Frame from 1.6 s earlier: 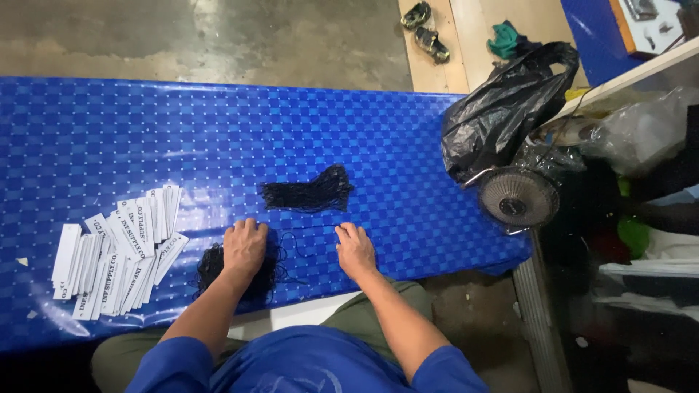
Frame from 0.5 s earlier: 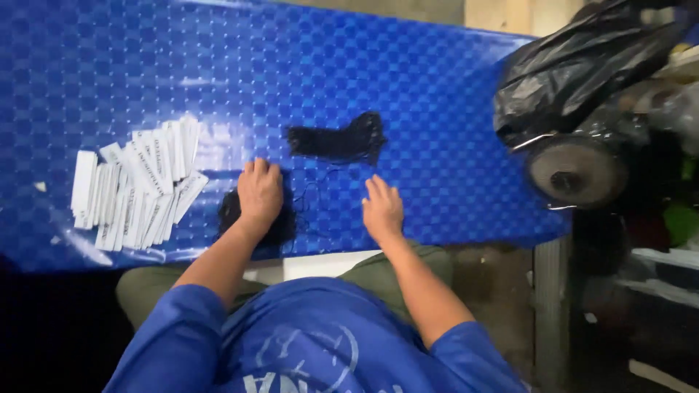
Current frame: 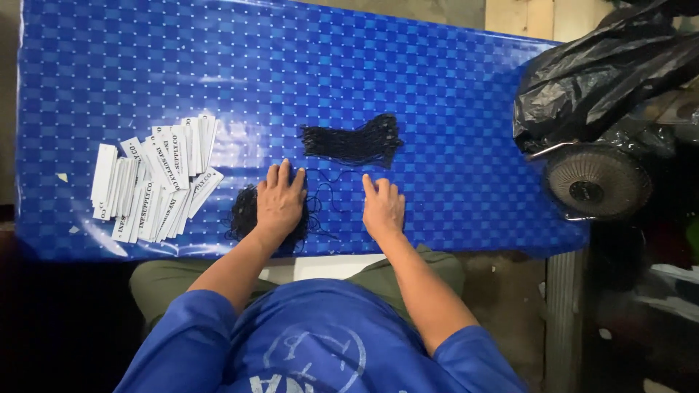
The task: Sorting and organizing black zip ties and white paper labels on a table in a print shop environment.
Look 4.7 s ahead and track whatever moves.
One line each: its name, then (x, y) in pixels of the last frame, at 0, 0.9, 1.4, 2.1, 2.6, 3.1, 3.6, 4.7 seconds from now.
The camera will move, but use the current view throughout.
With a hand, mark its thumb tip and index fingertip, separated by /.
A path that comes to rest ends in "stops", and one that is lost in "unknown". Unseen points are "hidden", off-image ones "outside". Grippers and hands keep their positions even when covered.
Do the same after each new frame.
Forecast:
thin black tie: (334, 172) (349, 165) hidden hidden hidden hidden hidden hidden
thin black tie: hidden hidden hidden (311, 206) (314, 209) (321, 207) (310, 208) (327, 215)
left hand: (303, 192)/(301, 171) (326, 188)/(312, 158) (302, 224)/(296, 198) (270, 208)/(265, 200) (293, 222)/(277, 190) (305, 211)/(306, 209) (293, 210)/(292, 204) (315, 223)/(310, 229)
right hand: (369, 199)/(366, 179) (386, 193)/(391, 171) (310, 233)/(311, 204) (321, 213)/(318, 210) (324, 214)/(320, 208) (335, 218)/(330, 216) (322, 220)/(330, 218) (342, 212)/(342, 211)

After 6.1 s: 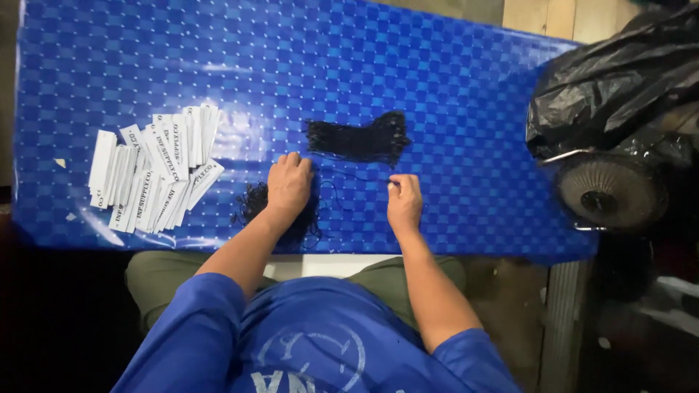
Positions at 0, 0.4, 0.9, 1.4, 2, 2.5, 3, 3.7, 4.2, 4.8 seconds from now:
tangled pile of black ties: (275, 212) (275, 212) (275, 212) (275, 212) (275, 212) (285, 216) (290, 223) (289, 218) (287, 219) (271, 210)
thin black tie: hidden hidden hidden hidden hidden (321, 222) (333, 223) (337, 206) (330, 207) (321, 219)
left hand: (310, 175)/(305, 169) (325, 201)/(315, 173) (338, 191)/(319, 158) (320, 181)/(312, 150) (292, 236)/(280, 199) (276, 219)/(282, 204) (275, 212)/(274, 201) (286, 222)/(284, 195) (286, 226)/(285, 193) (316, 229)/(309, 194)
right hand: (394, 184)/(393, 180) (387, 199)/(392, 183) (384, 194)/(399, 174) (374, 203)/(384, 181) (322, 226)/(317, 205) (326, 222)/(329, 221) (348, 221)/(345, 211) (341, 222)/(343, 217) (340, 219)/(336, 215) (328, 215)/(330, 208)

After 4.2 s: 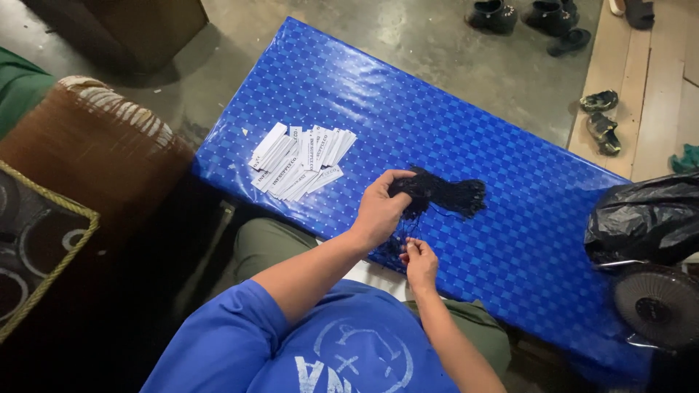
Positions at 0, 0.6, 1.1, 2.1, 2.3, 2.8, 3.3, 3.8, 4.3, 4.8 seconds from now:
tangled pile of black ties: (408, 196) (365, 213) (369, 217) stops
thin black tie: (406, 231) (401, 234) (408, 229) (410, 226) (419, 227) (436, 224) (432, 208) (444, 211) (438, 209) hidden
left hand: (407, 200)/(415, 177) (395, 239)/(402, 208) (398, 226)/(399, 226) (406, 235)/(410, 226) (402, 231)/(403, 229) (396, 209)/(389, 209) (396, 204)/(391, 201) (413, 220)/(420, 212) (416, 230)/(417, 207) (412, 208)/(408, 210)
right hand: (411, 244)/(408, 242) (407, 233)/(411, 228) (417, 236)/(420, 233) (416, 234)/(420, 226) (438, 228)/(437, 224) (479, 237)/(479, 235) (460, 235)/(461, 224) (463, 237)/(465, 224) (455, 232)/(453, 231) (475, 221)/(474, 221)

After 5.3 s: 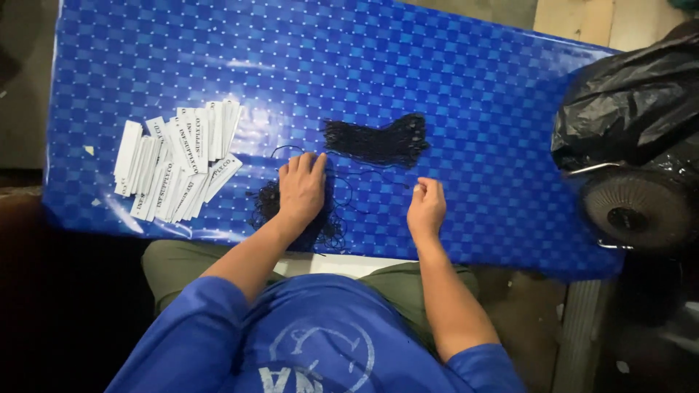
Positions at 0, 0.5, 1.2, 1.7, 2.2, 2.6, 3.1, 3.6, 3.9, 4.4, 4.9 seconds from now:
tangled pile of black ties: (293, 213) (293, 213) (293, 213) (293, 213) (293, 213) (293, 213) (292, 226) (295, 204) (293, 200) (283, 182) (270, 197)
thin black tie: hidden hidden hidden (339, 214) (341, 213) (336, 223) (340, 211) (350, 224) (355, 204) stops
left hand: (323, 173)/(323, 157) (353, 216)/(344, 179) (346, 210)/(339, 177) (309, 244)/(307, 211) (339, 212)/(338, 206) (321, 211)/(318, 210) (280, 187)/(290, 191) (284, 205)/(263, 188) (302, 232)/(287, 192) (277, 187)/(273, 170) (333, 272)/(340, 247)
right hand: (420, 187)/(420, 183) (391, 197)/(406, 179) (364, 212)/(373, 193) (354, 221)/(355, 222) (345, 227)/(344, 220) (356, 225)/(351, 225) (360, 238)/(353, 232) (369, 220)/(367, 229) (374, 228)/(375, 222) stops

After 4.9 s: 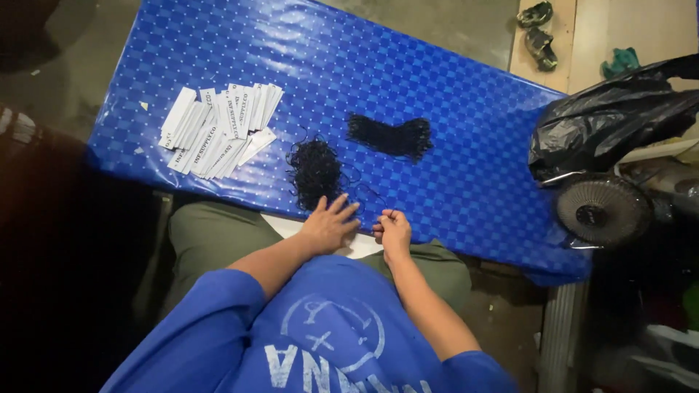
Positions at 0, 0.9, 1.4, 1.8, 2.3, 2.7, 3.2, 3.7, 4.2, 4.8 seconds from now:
thin black tie: (368, 194) (366, 190) (368, 186) (364, 190) (367, 188) (383, 165) (383, 166) (386, 160) (386, 155) hidden
left hand: (349, 244)/(357, 224) (358, 209)/(358, 206) (339, 197)/(342, 196) (328, 191)/(332, 194) (330, 181)/(328, 183) (345, 158)/(341, 161) (348, 160)/(343, 156) (375, 194)/(372, 168) (367, 175)/(368, 156) (321, 209)/(324, 177)
right hand: (382, 219)/(382, 214) (379, 206)/(375, 205) (406, 208)/(403, 204) (402, 210)/(400, 208) (405, 208)/(407, 208) (418, 180)/(419, 178) (417, 176)/(417, 177) (386, 192)/(398, 178) (393, 184)/(403, 168) (362, 221)/(370, 197)

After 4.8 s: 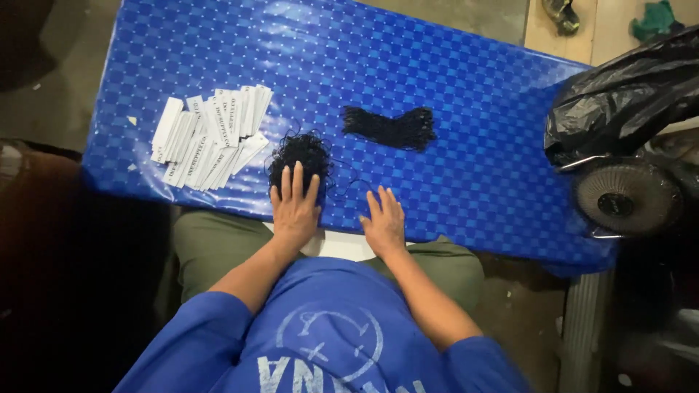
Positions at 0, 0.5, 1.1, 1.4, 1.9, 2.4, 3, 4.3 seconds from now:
thin black tie: (352, 183) (347, 172) (348, 179) (351, 184) (356, 189) (357, 191) (366, 192) (373, 155)
left hand: (316, 210)/(317, 177) (331, 158)/(336, 151) (335, 171)/(332, 175) (352, 190)/(347, 191) (348, 197)/(348, 193) (317, 187)/(315, 184) (347, 211)/(350, 207) (335, 145)/(330, 150)
right hand: (362, 218)/(369, 193) (356, 233)/(368, 199) (361, 213)/(374, 189) (355, 194)/(349, 185) (372, 188)/(365, 182) (413, 197)/(406, 192) (389, 208)/(389, 203) (408, 170)/(410, 168)

